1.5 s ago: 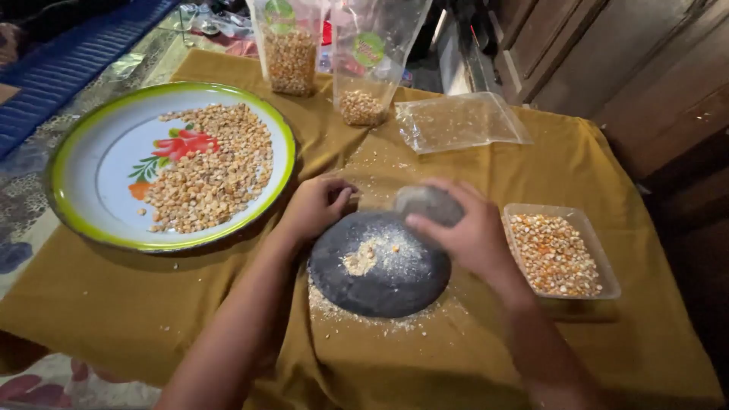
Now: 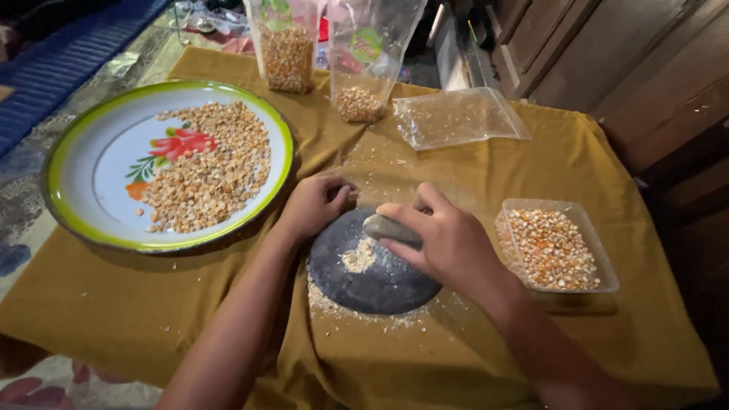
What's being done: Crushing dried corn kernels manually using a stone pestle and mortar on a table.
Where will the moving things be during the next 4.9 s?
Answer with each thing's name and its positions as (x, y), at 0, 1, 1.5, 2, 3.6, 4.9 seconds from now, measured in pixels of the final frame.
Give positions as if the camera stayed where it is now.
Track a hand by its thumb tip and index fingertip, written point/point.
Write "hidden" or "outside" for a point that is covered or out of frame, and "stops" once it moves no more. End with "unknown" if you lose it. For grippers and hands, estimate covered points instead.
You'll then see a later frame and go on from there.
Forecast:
small grey stone pestle: (393, 230) (394, 226) (418, 189) (431, 173) (422, 186) (424, 189)
right hand: (386, 245)/(380, 213) (382, 241)/(387, 212) (399, 202)/(411, 166) (419, 154)/(429, 146) (411, 174)/(423, 156) (416, 177)/(424, 165)

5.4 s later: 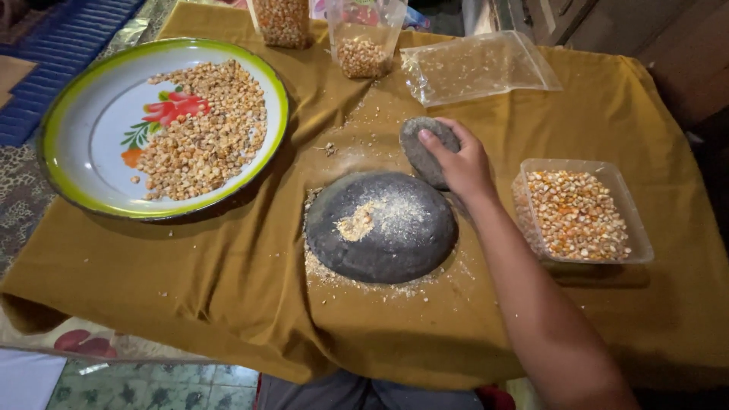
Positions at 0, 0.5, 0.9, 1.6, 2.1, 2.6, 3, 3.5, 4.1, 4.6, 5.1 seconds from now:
small grey stone pestle: (428, 150) (424, 153) (426, 151) (409, 182) (398, 188) (398, 189) (433, 131) (437, 140) (431, 143) stops
right hand: (417, 136)/(429, 121) (416, 137)/(426, 126) (418, 140)/(429, 124) (399, 191)/(403, 155) (385, 196)/(392, 165) (387, 199)/(392, 165) (418, 119)/(433, 99) (425, 121)/(433, 111) (423, 127)/(437, 111) (422, 126)/(429, 113) (423, 127)/(430, 114)

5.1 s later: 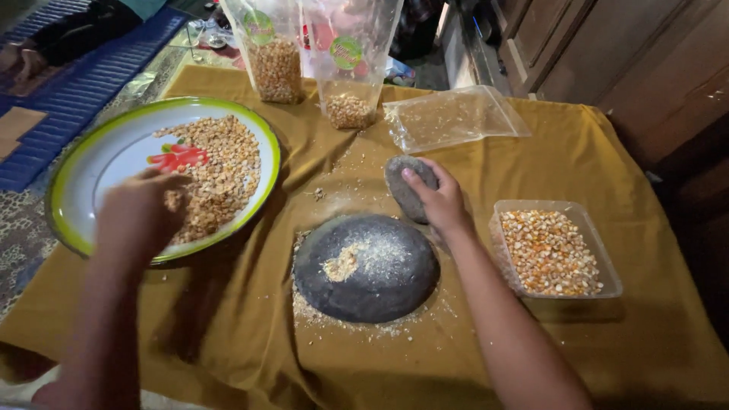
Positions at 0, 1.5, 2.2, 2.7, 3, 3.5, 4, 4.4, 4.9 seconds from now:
small grey stone pestle: (410, 187) (419, 190) (388, 231) (436, 199) (418, 204) (369, 230) (405, 179) (403, 170) (404, 185)
left hand: (190, 200)/(200, 187) (326, 205)/(329, 203) (325, 205)/(328, 204) (325, 205)/(329, 204) (325, 206)/(328, 205) (325, 206)/(329, 205) (324, 205)/(328, 204) (418, 222)/(429, 210) (545, 261)/(536, 262)
right hand: (406, 172)/(414, 159) (397, 186)/(415, 160) (378, 244)/(383, 211) (418, 194)/(436, 169) (400, 211)/(411, 180) (359, 244)/(358, 210) (395, 168)/(413, 153) (393, 170)/(408, 156) (392, 175)/(407, 158)

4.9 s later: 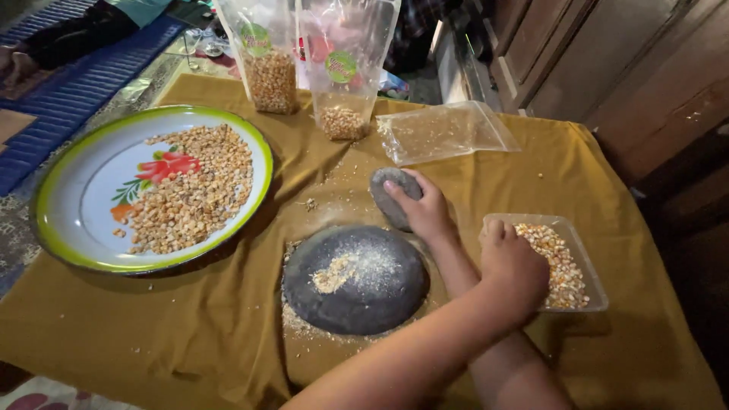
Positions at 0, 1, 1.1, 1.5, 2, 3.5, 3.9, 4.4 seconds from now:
small grey stone pestle: (394, 197) (391, 197) (393, 200) (393, 197) (392, 196) (399, 196) (401, 244) (387, 245)
left hand: (532, 274)/(523, 275) (569, 279)/(565, 285) (572, 278)/(568, 285) (493, 265)/(490, 267) (379, 283)/(373, 275) (342, 227)/(344, 228) (329, 210)/(334, 217) (328, 210)/(331, 219)
right hand: (382, 188)/(397, 171) (378, 192)/(394, 174) (380, 192)/(395, 175) (382, 187)/(398, 172) (381, 190)/(395, 173) (383, 184)/(398, 170) (391, 250)/(390, 219) (378, 254)/(373, 226)

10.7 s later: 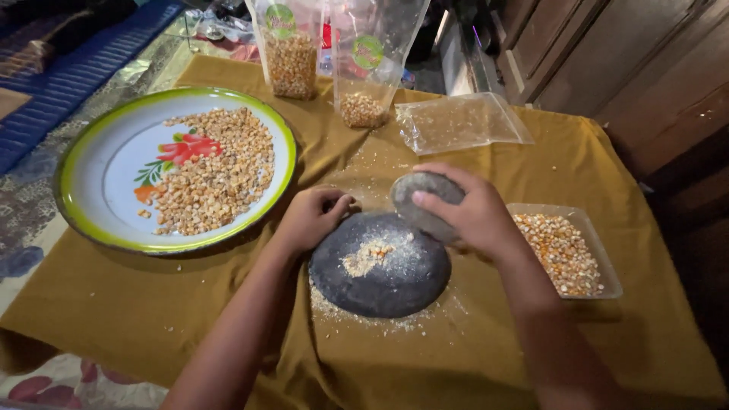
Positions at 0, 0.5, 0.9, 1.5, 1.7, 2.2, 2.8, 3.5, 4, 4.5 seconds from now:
left hand: (353, 198)/(354, 207) (405, 241)/(411, 233) (398, 249)/(400, 244) (397, 261)/(382, 255) (395, 257)/(383, 258) (320, 201)/(324, 199) (216, 203)/(221, 192) (385, 258)/(378, 261) (381, 244)/(370, 246) (395, 252)/(393, 245)
right hand: (411, 206)/(411, 172) (418, 180)/(424, 161) (416, 179)/(421, 160) (413, 179)/(418, 162) (412, 179)/(419, 161) (415, 179)/(420, 161) (419, 180)/(418, 163) (411, 183)/(416, 163) stops

